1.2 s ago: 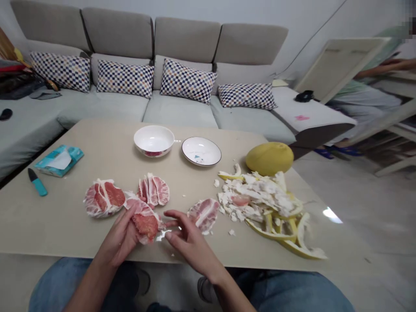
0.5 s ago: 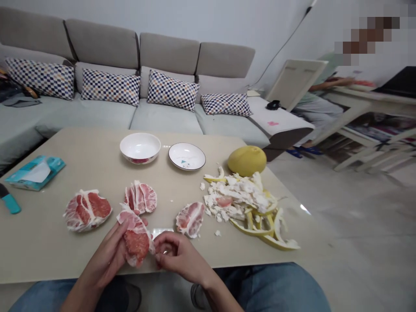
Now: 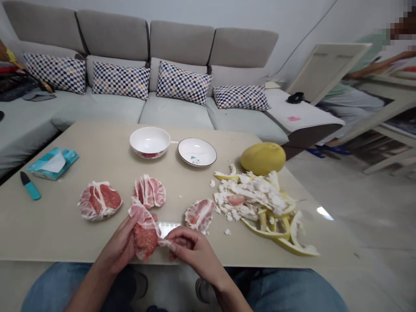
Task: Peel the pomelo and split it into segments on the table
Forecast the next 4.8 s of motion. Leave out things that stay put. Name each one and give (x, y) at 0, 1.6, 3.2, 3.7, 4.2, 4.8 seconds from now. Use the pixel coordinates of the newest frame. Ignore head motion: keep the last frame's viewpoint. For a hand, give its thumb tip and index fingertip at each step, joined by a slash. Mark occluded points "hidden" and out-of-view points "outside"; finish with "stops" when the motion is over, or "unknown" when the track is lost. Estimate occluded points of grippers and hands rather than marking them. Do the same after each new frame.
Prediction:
pomelo segment with exposed red flesh: (145, 233) (144, 228) (123, 211) (123, 193) (124, 202) (126, 204)
small bit of red pomelo flesh: (172, 255) hidden hidden (200, 160) stops
large pomelo chunk with white pith: (100, 200) (100, 200) (91, 202) (75, 200) stops
left hand: (142, 215)/(147, 210) (142, 212)/(145, 212) (127, 198)/(120, 189) (128, 193)/(121, 184) (115, 194)/(113, 186) (176, 229)/(173, 211)

